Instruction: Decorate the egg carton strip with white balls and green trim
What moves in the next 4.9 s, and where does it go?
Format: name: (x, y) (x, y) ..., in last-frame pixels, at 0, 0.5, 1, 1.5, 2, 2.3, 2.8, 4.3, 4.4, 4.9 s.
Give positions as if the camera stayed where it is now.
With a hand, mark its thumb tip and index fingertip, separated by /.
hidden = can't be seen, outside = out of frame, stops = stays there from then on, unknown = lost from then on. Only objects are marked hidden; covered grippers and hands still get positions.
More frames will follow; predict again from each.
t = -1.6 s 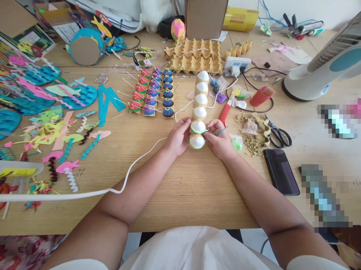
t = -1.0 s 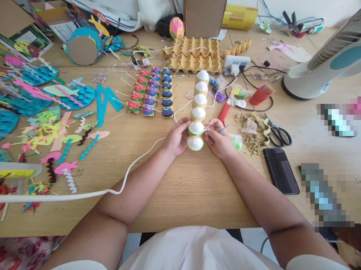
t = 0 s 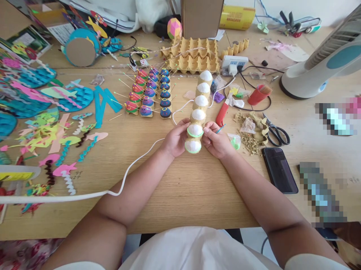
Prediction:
left hand: (190, 122)/(189, 121) (190, 121)/(188, 120) (189, 119)/(187, 121) (192, 122)/(196, 121) (193, 127)/(193, 124) (192, 128)/(193, 124) (195, 129)/(195, 125) (195, 129)/(197, 121) stops
right hand: (204, 129)/(207, 129) (202, 131)/(207, 127) (200, 133)/(207, 126) (203, 131)/(209, 124) (214, 119)/(215, 122) (223, 113)/(219, 121) (208, 125)/(212, 125) (205, 124)/(209, 127) stops

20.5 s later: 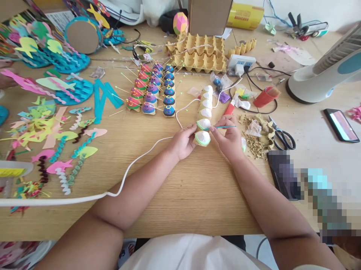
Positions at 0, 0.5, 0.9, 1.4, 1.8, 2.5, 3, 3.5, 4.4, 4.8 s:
right hand: (208, 127)/(213, 129) (218, 123)/(221, 127) (215, 125)/(217, 127) (216, 125)/(218, 127) (212, 127)/(214, 130) (208, 129)/(211, 131) (212, 127)/(214, 130) stops

